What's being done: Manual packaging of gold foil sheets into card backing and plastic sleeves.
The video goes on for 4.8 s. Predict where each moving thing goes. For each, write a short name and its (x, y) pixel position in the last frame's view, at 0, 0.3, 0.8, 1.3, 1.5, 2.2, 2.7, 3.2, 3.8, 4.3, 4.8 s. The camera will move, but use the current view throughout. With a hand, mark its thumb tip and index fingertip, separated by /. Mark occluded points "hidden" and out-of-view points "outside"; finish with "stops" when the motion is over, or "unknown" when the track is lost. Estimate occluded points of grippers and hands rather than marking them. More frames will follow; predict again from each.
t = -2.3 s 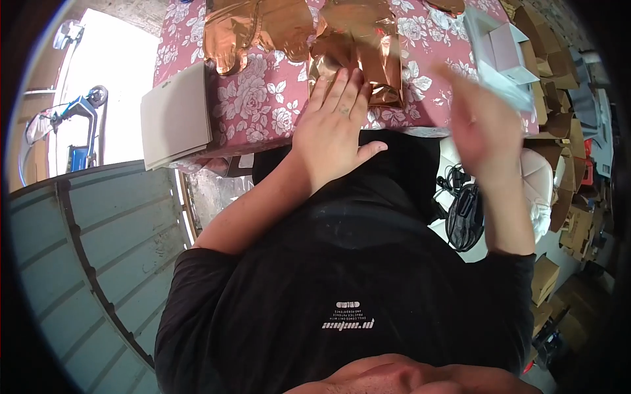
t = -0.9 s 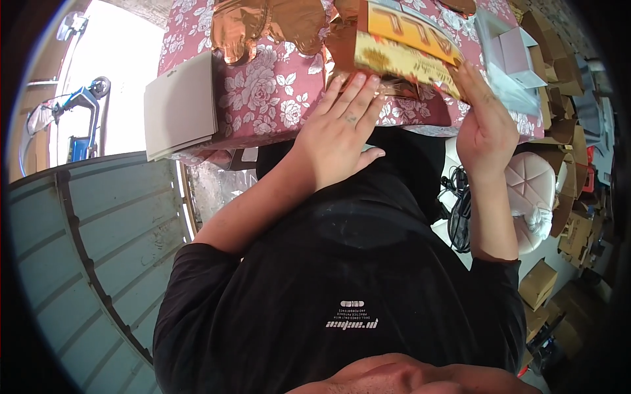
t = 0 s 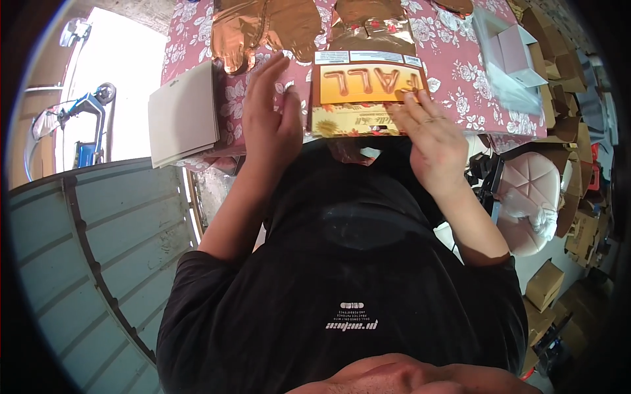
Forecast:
copper-gold foil balloon sheet: (371, 35) (371, 35) (371, 35) (367, 17) (367, 15) (375, 70) (390, 80) (393, 80) (388, 92) (380, 89) (362, 82)
orange FALL printed backing card: (368, 93) (370, 87) (372, 81) (373, 80) (373, 79) (383, 113) (383, 113) (387, 113) (432, 52) (438, 55) (428, 48)
left hand: (296, 94)/(291, 63) (366, 117)/(370, 73) (379, 107)/(375, 65) (380, 104)/(375, 65) (381, 105)/(375, 65) (350, 92)/(348, 65) (372, 86)/(379, 48) (371, 80)/(380, 45) (371, 85)/(375, 47) (348, 108)/(369, 49) (330, 96)/(346, 47)
right hand: (420, 127)/(399, 106) (413, 129)/(389, 108) (417, 45)/(422, 42) (385, 37)/(401, 20) (388, 35)/(394, 21) (416, 63)/(404, 55) (419, 83)/(404, 60) (439, 149)/(436, 145) (478, 99)/(474, 91) (410, 105)/(403, 63) (411, 92)/(402, 78)

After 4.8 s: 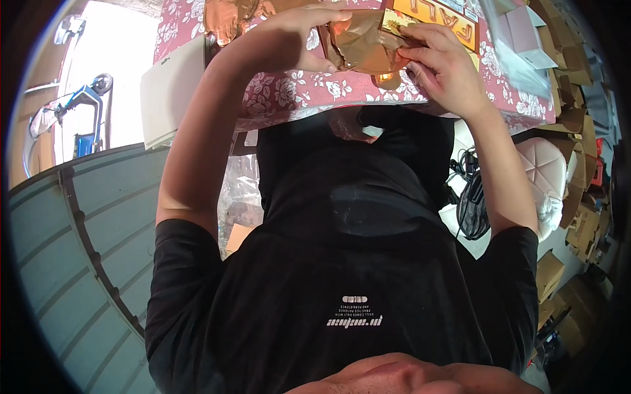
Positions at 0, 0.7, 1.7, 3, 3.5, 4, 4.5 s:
copper-gold foil balloon sheet: (363, 43) (361, 39) (404, 49) (389, 39) (389, 39) (391, 39) (386, 41)
orange FALL printed backing card: (434, 18) (434, 18) (434, 18) (462, 65) stops
left hand: (329, 66)/(346, 16) (326, 34)/(318, 4) (362, 54)/(395, 17) outside (370, 49)/(342, 18) (362, 42)/outside (358, 34)/(332, 2)
right hand: (416, 64)/(407, 49) (389, 48)/(379, 31) (450, 50)/(436, 20) (490, 107)/(492, 100) (475, 110)/(473, 102) (469, 109)/(465, 99) (469, 110)/(464, 99)

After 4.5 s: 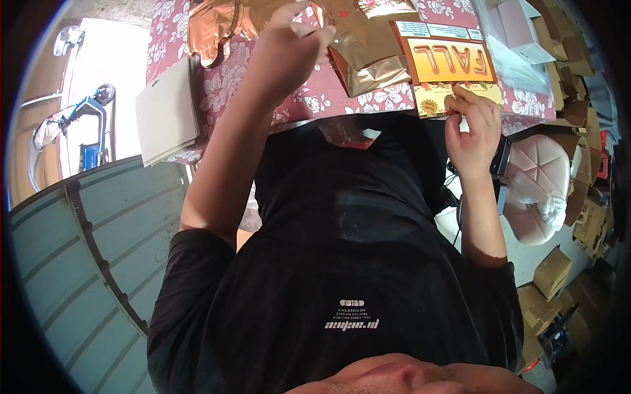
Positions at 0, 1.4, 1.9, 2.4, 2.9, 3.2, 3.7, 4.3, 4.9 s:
copper-gold foil balloon sheet: (367, 47) (388, 39) (395, 30) (386, 85) (387, 88) (390, 86) (365, 68) (357, 63) (352, 61)
orange FALL printed backing card: (449, 67) (472, 58) (497, 48) (456, 47) stops
left hand: (338, 42)/(312, 11) (362, 45)/outside (353, 48)/(346, 37) (339, 102)/(351, 80) (346, 100)/(362, 72) (370, 98)/(377, 57) (349, 77)/(348, 32) (332, 72)/(329, 31) (336, 73)/(339, 33)
right hand: (461, 113)/(453, 102) (485, 99)/(487, 87) (508, 97)/(512, 96) (475, 89)/(471, 74) (455, 122)/(462, 124) (432, 110)/(432, 117) (396, 78)/(416, 61) (405, 89)/(410, 69) (375, 84)/(366, 61)

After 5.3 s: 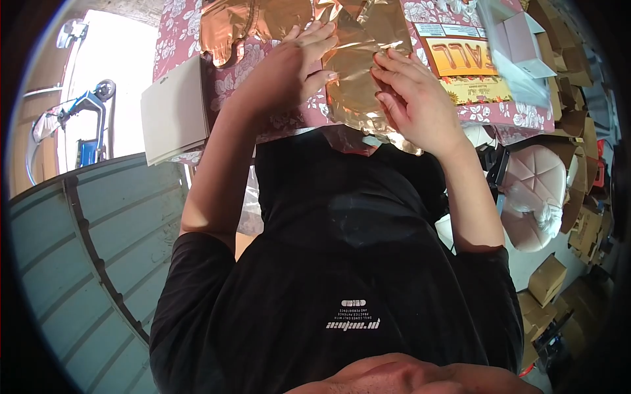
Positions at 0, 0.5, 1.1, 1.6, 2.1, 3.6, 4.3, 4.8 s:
copper-gold foil balloon sheet: (359, 67) (366, 60) (368, 33) (386, 65) (386, 65) (391, 92) (377, 88) (366, 88)
orange FALL printed backing card: (461, 59) (461, 59) (461, 59) (464, 66) (466, 63) (362, 19) (367, 25) (386, 20)
left hand: (327, 72)/(334, 36) (346, 33)/(358, 2) (371, 87)/(372, 50) (373, 91)/(373, 59) (374, 92)/(373, 58) (374, 96)/(374, 67) (353, 46)/(364, 31) (352, 44)/(362, 36)
right hand: (386, 93)/(380, 71) (387, 94)/(382, 72) (387, 94)/(381, 71) (486, 94)/(478, 55) (501, 108)/(493, 92) (388, 46)/(372, 28) (388, 40)/(376, 26) (415, 124)/(378, 90)

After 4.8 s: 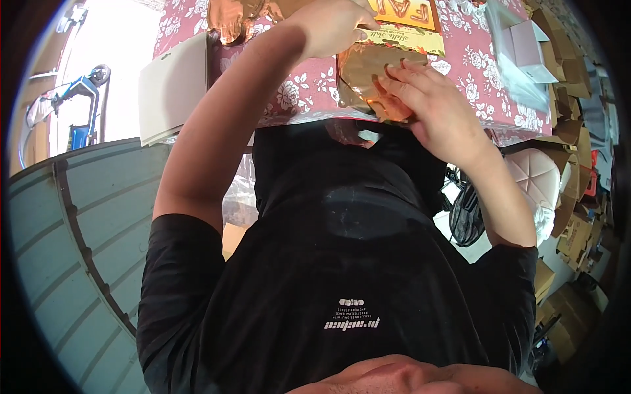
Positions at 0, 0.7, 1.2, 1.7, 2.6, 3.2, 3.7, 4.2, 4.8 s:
copper-gold foil balloon sheet: (375, 77) (408, 42) (413, 28) (397, 24) (392, 16) (387, 10) (386, 9) (385, 8) outside
orange FALL printed backing card: (398, 14) (377, 5) hidden hidden hidden (339, 17) (434, 33) outside (386, 44)
left hand: (363, 34)/(372, 27) (360, 56)/(373, 34) (371, 27)/(346, 34) (378, 27)/(361, 30) (411, 77)/(400, 27) (409, 79)/(396, 26) unknown
right hand: (421, 116)/(388, 80) (435, 36)/(423, 35) outside (429, 49)/(430, 33) (423, 43)/(427, 24) (433, 21)/outside outside outside (448, 71)/(419, 39)

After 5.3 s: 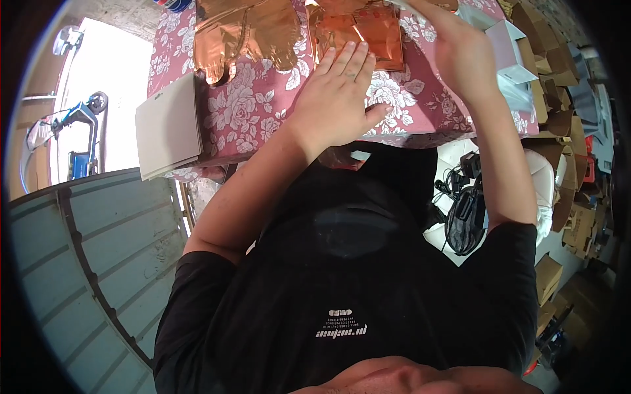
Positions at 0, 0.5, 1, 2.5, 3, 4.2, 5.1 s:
orange FALL printed backing card: (402, 4) (429, 40) (435, 37) (454, 32) stops
left hand: (385, 104)/(367, 54) (383, 104)/(368, 53) (385, 103)/(369, 52) (387, 101)/(369, 50) (371, 82)/(352, 40) (344, 29)/outside (354, 36)/(356, 28)
right hand: (430, 27)/(403, 7) (422, 73)/(427, 48) (411, 38)/(414, 18) (380, 24)/(379, 24) (372, 30)/(365, 24) (374, 35)/(362, 27) (373, 25)/(374, 30)

